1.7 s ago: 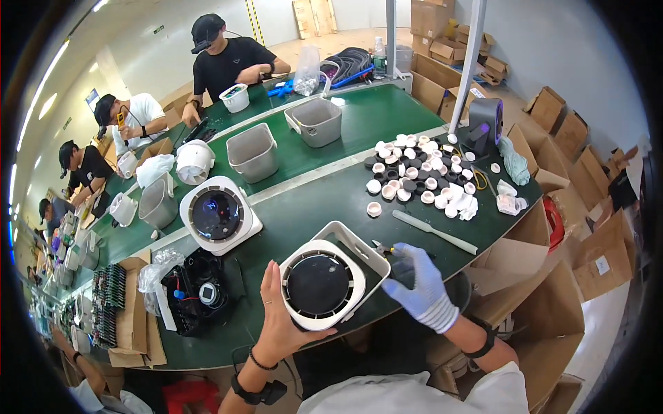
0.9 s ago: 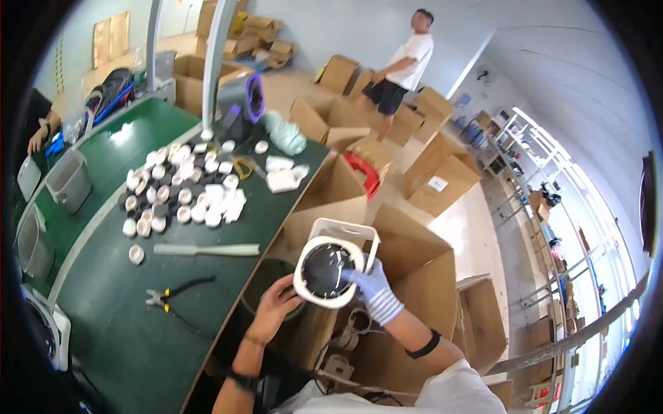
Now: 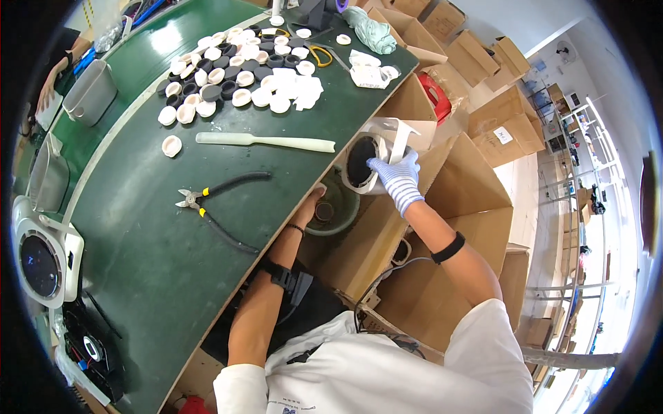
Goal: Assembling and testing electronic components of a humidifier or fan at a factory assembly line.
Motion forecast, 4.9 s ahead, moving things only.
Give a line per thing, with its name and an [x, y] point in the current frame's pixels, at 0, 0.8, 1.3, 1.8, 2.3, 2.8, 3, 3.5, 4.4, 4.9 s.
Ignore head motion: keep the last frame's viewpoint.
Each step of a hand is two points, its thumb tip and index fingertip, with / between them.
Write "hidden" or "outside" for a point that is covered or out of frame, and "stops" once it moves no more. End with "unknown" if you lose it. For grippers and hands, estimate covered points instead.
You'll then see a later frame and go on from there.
white humidifier body with circuit board: [367, 162] [421, 164] [144, 304] [147, 302] [150, 300] [148, 302] [146, 303] [133, 310] stops
gray humidifier tank with handle: [392, 145] [445, 129] [119, 231] [109, 258] [108, 258] [105, 259] [104, 258] [107, 241] stops
round black cover: [360, 161] [418, 162] [137, 314] [138, 308] [142, 309] [138, 311] [138, 314] [83, 263] [97, 109] [102, 107]
pale plastic pry tool: [265, 141] [265, 141] [265, 141] [270, 125] [250, 299] [246, 302] [239, 307] [279, 170] [291, 115] [291, 115]
left hand: [319, 187]/[311, 183] [220, 93]/[203, 80] [119, 335]/[112, 291] [175, 332]/[127, 299] [183, 334]/[137, 277] [179, 333]/[128, 276] [173, 332]/[125, 276] [48, 250]/[63, 242] [114, 271]/[98, 236] [119, 280]/[106, 249]
right hand: [368, 163]/[409, 152] [449, 173]/[452, 151] [200, 257]/[195, 247] [311, 146]/[311, 133] [307, 298]/[328, 292] [293, 301]/[306, 297] [272, 306]/[275, 303] [314, 208]/[314, 199] [191, 166]/[184, 147] [116, 114]/[111, 110]

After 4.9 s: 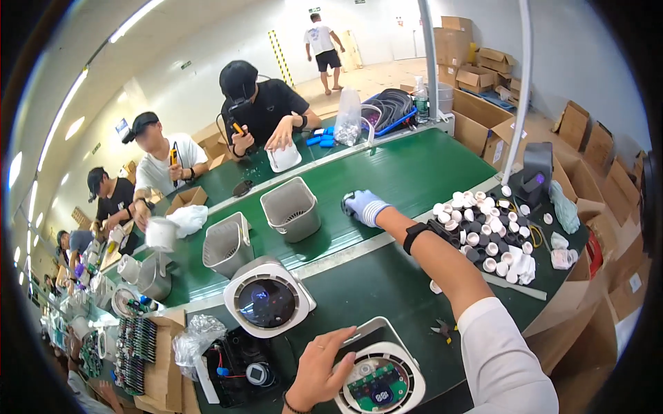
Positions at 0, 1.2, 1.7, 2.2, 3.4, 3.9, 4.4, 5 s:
white humidifier body with circuit board: [379, 385] [376, 361] stops
gray humidifier tank with handle: [371, 336] [318, 362] [317, 357] stops
round black cover: [350, 204] [293, 246] stops
black and yellow cutting pliers: [449, 332] [451, 326] [461, 347] [448, 342] [442, 350] stops
left hand: [354, 356]/[352, 330] [403, 386]/[383, 324] [399, 396]/[389, 331] [405, 397]/[394, 334] [405, 398]/[391, 333] unknown
right hand: [355, 213]/[350, 206] [442, 337]/[439, 333] [443, 346]/[429, 330] [431, 340]/[438, 343] [427, 348]/[438, 348] [428, 348]/[439, 349] [425, 351]/[436, 347] [424, 353]/[435, 351]

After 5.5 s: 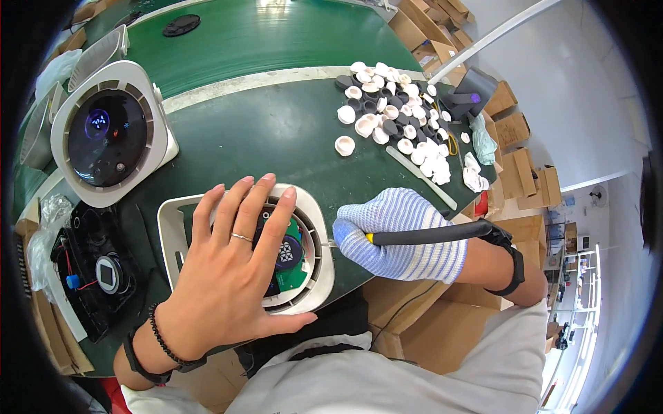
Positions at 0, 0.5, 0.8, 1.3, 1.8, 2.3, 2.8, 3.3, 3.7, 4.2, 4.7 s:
white humidifier body with circuit board: [271, 249] [272, 249] [271, 248] [274, 247] [273, 248] [273, 249] [273, 250] [257, 245] [281, 241] [277, 235] outside
gray humidifier tank with handle: [178, 236] [175, 236] [175, 234] [175, 236] [175, 236] [174, 235] [174, 234] [179, 238] [180, 230] [288, 298] [322, 154]
black and yellow cutting pliers: [371, 238] [366, 241] [372, 234] [373, 238] [366, 252] [375, 238] [372, 244] [370, 245] [379, 226] [333, 210] [342, 213]
right hand: [337, 235]/[349, 233] [333, 236]/[350, 235] [336, 234]/[354, 235] [338, 239]/[354, 240] [333, 251]/[348, 247] [340, 237]/[350, 234] [338, 240]/[352, 239] [337, 246]/[354, 239] [342, 211]/[359, 229] [326, 203]/[330, 193] [391, 209]/[393, 187]

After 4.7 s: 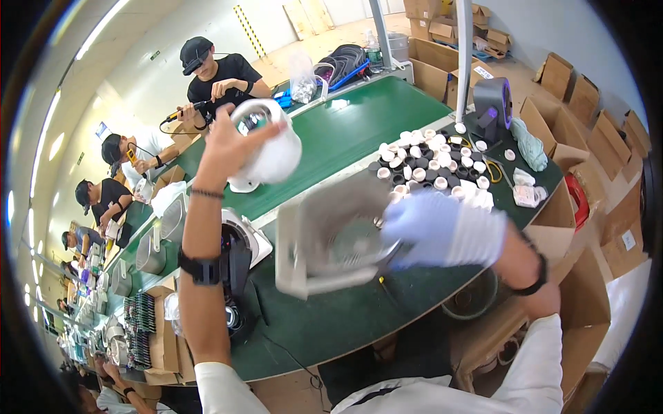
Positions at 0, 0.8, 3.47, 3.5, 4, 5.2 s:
white humidifier body with circuit board: [265, 142] [239, 121] stops
gray humidifier tank with handle: [337, 236] [274, 157] stops
white humidifier body with circuit board: hidden hidden [355, 219] [356, 204] [353, 120] hidden
left hand: [280, 127]/[235, 109] [361, 153]/[338, 132] [331, 253]/[306, 221] [325, 243]/[302, 214] [336, 264]/[317, 236] [341, 322]/[348, 288]
right hand: [394, 261]/[395, 245] [437, 154]/[443, 162] [372, 253]/[377, 190] [369, 240]/[373, 178] [350, 114]/[356, 120] [444, 375]/[453, 380]

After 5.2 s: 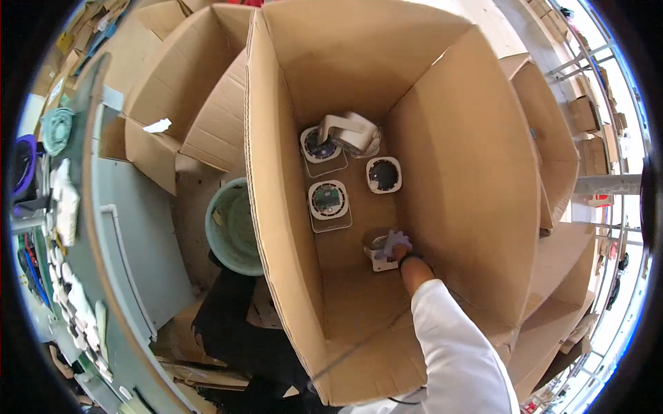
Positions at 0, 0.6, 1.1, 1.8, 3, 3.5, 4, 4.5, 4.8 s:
black and yellow cutting pliers: [163, 411] [163, 411] [163, 411] [163, 411] [153, 368] [138, 364] outside outside outside
white humidifier body with circuit board: [381, 252] [419, 233] hidden hidden hidden hidden hidden outside outside
gray humidifier tank with handle: [383, 254] [417, 219] outside outside outside outside outside stops
right hand: [377, 252]/[391, 236] [398, 214]/[392, 203] [132, 405]/[139, 402] outside/[186, 413] [142, 368]/[154, 367] [125, 364]/[142, 362] outside outside outside

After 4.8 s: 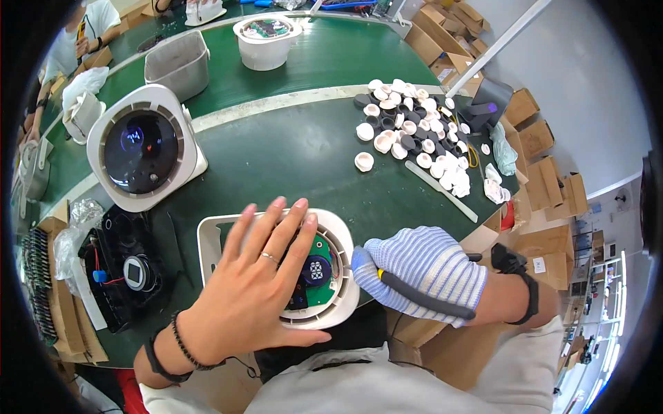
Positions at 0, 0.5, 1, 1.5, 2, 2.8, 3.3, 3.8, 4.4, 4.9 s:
black and yellow cutting pliers: [381, 273] [391, 270] [402, 285] [404, 266] [378, 222] [399, 209] stops
white humidifier body with circuit board: [306, 269] [297, 268] [298, 267] [300, 268] [309, 266] [299, 23] [290, 40] stops
gray humidifier tank with handle: [214, 246] [216, 248] [212, 247] [211, 244] [332, 318] [381, 16] [357, 37] stops
white humidifier with handle: hidden hidden hidden hidden hidden hidden hidden [366, 288] [387, 300] [484, 305]
left hand: [321, 332]/[308, 224] [299, 332]/[307, 232] [295, 333]/[308, 233] [293, 328]/[300, 222] [301, 329]/[284, 190] [320, 28]/[254, 6] [380, 198]/[381, 128] [376, 268]/[397, 213] [378, 272]/[401, 213] [425, 346]/[456, 277]
right hand: [361, 264]/[380, 264] [370, 269]/[384, 269] [390, 279]/[389, 268] [367, 246]/[373, 268] [370, 223]/[373, 204] [371, 45]/[373, 42] [560, 212]/[530, 239] [359, 319]/[361, 317] [393, 320]/[392, 318] [492, 339]/[499, 328]

